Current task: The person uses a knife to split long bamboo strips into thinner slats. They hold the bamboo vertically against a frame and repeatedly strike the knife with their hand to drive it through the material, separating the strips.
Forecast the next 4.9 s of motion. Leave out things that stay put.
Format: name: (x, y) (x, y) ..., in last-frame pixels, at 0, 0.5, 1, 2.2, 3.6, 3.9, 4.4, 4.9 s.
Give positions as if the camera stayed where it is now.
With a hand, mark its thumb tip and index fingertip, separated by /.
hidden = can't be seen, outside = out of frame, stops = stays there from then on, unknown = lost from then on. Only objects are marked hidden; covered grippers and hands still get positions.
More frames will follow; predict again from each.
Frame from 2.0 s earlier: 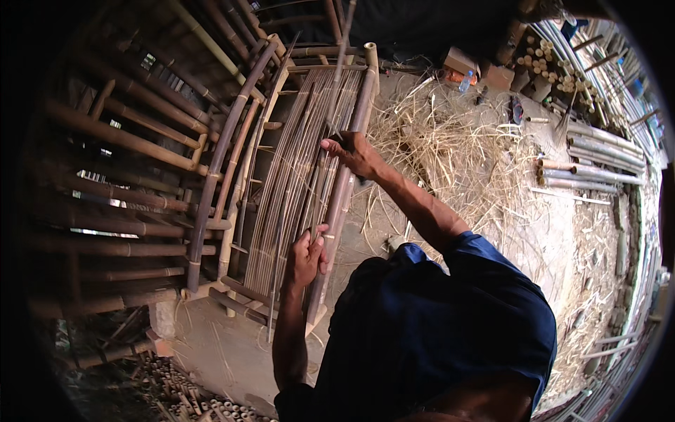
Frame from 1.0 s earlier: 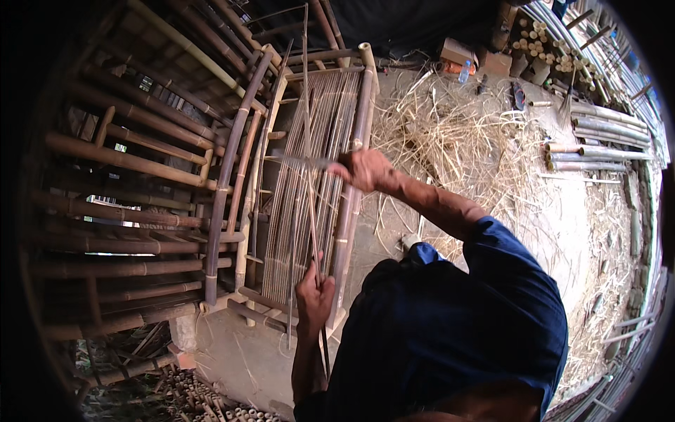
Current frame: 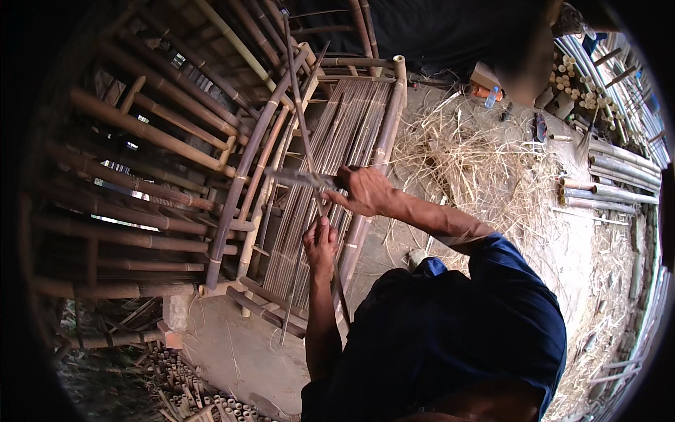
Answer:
large knife with dark handle: (316, 180) (342, 134) (366, 89) (363, 120) (396, 87) (385, 111) (330, 195) (346, 142)
long thin bamboo strip: (314, 185) (327, 214) (341, 207) (340, 205) (362, 185) (369, 174) (328, 186) (334, 201)
left hand: (325, 217)/(332, 210) (332, 273)/(335, 263) (330, 321)/(330, 309) (333, 296)/(333, 295) (337, 335)/(328, 314) (327, 320)/(325, 306) (330, 226)/(326, 216) (333, 277)/(331, 266)
right hand: (327, 199)/(349, 187) (349, 150)/(377, 150) (370, 93)/(392, 105) (362, 124)/(374, 144) (394, 94)/(406, 113) (376, 124)/(372, 135) (346, 186)/(364, 178) (360, 151)/(378, 155)

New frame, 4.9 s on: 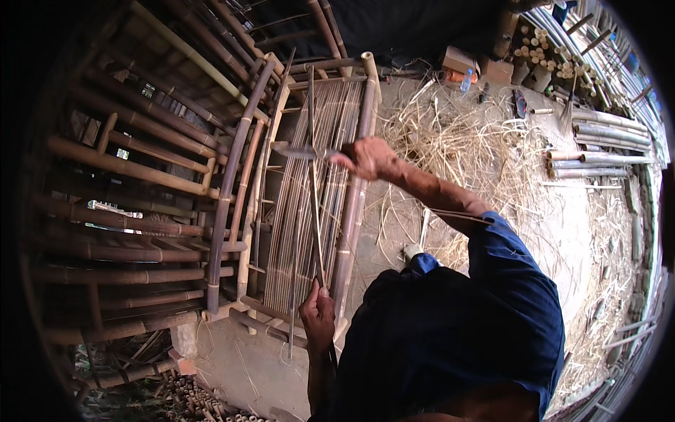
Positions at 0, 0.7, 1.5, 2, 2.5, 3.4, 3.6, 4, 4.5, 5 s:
large knife with dark handle: (320, 154) (357, 196) (355, 130) (334, 234) (336, 189) (364, 95) (345, 100) (367, 53) (337, 248) (329, 204)
long thin bamboo strip: (315, 216) (330, 220) (340, 199) (323, 224) (333, 218) (342, 179) (332, 177) (345, 177) (333, 215) (325, 214)
left hand: (325, 293)/(322, 281) (329, 273)/(321, 265) (343, 297)/(347, 298) (331, 268)/(333, 265) (340, 293)/(342, 285) (341, 337)/(341, 332) (337, 338)/(339, 337) (334, 359)/(335, 361) (341, 248)/(341, 250) (341, 290)/(342, 280)
right hand: (335, 161)/(354, 162) (344, 211)/(350, 222) (357, 142)/(374, 145) (342, 240)/(359, 227) (344, 207)/(365, 194) (363, 100)/(388, 98) (352, 110)/(372, 105) (376, 52)/(378, 35) (350, 254)/(356, 232) (340, 211)/(355, 200)

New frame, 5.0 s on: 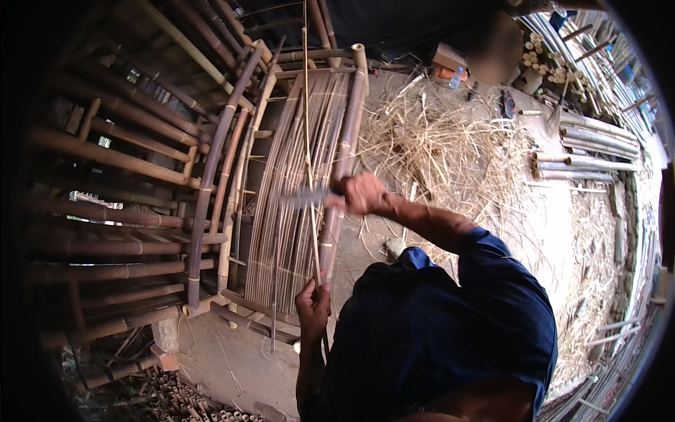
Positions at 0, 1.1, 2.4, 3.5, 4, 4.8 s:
large knife with dark handle: (316, 195) (322, 219) (377, 117) (300, 166) (314, 147) (305, 211)
long thin bamboo strip: (312, 206) (316, 202) (355, 187) (300, 219) (312, 229) (295, 239)
left hand: (328, 285)/(328, 274) (320, 272)/(321, 279) (324, 343)/(328, 343) (312, 277)/(322, 280) (319, 303)/(327, 305) (313, 263)/(310, 257)
right hand: (328, 203)/(343, 192) (334, 217)/(342, 202) (358, 124)/(357, 134) (314, 177)/(341, 171) (321, 159)/(343, 152) (318, 213)/(330, 200)

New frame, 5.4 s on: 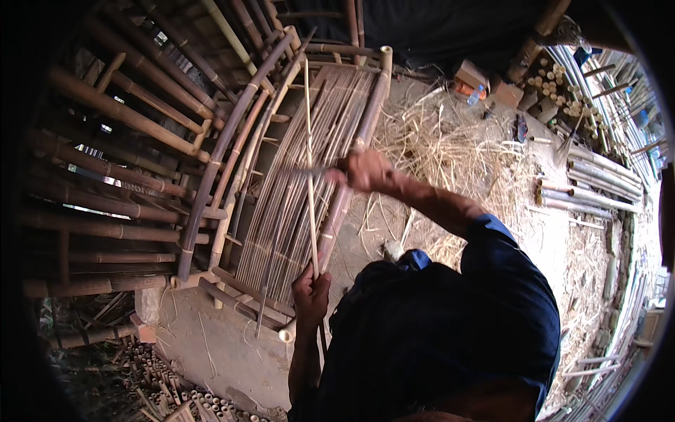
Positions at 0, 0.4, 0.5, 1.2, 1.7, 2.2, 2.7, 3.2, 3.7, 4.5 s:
large knife with dark handle: (316, 171) (334, 156) (353, 119) (331, 191) (343, 164) (388, 130) (422, 207) (384, 142) (355, 120) (344, 43)
long thin bamboo strip: (312, 211) (317, 223) (335, 213) (319, 225) (331, 211) (328, 219) (339, 219) (349, 222) (344, 175) (284, 97)
left hand: (329, 276)/(323, 255) (324, 298)/(321, 280) (330, 304)/(325, 284) (322, 278)/(328, 282) (328, 286)/(331, 299) (326, 293)/(327, 294) (336, 273)/(333, 267) (341, 262)/(336, 256) (328, 211)/(324, 206) (294, 135)/(297, 141)
right hand: (330, 184)/(356, 177) (348, 153)/(369, 157) (344, 145)/(366, 146) (347, 197)/(353, 189) (350, 178)/(366, 168) (384, 137)/(388, 156) (408, 201)/(412, 208) (375, 145)/(383, 160) (366, 128)/(369, 128) (333, 57)/(335, 57)

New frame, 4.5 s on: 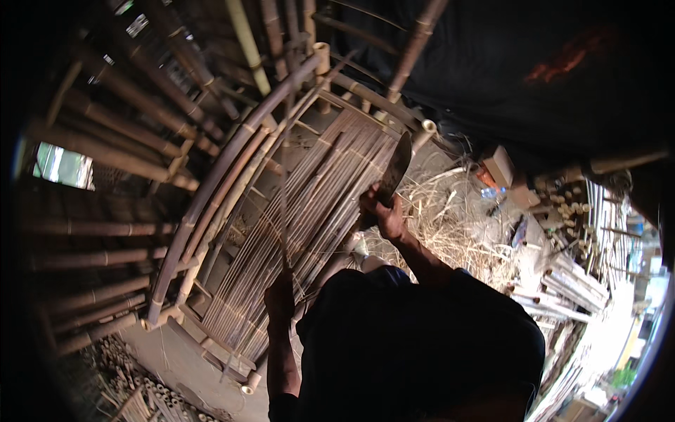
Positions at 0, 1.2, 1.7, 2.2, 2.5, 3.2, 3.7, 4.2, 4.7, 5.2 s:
large knife with dark handle: (392, 177) (423, 166) (411, 171) (411, 170) (413, 166) (415, 156) (443, 78) (440, 61) (403, 114) (374, 190)
long thin bamboo strip: (284, 200) (387, 85) (389, 85) (388, 87) (390, 86) (371, 71) (396, 60) (395, 58) (323, 84) (228, 234)
left hand: (288, 275)/(290, 273) (377, 180)/(368, 173) (373, 172)/(366, 169) (368, 168)/(360, 170) (367, 166)/(360, 170) (359, 161)/(351, 160) (347, 169)/(349, 177) (341, 178)/(341, 187) (313, 168)/(316, 175) unknown
right hand: (368, 201)/(370, 197) (387, 181)/(384, 146) (378, 175)/(383, 146) (374, 174)/(380, 146) (373, 173)/(379, 146) (378, 164)/(379, 150) (412, 80)/(403, 76) (407, 64)/(401, 67) (381, 122)/(381, 129) (372, 191)/(362, 207)

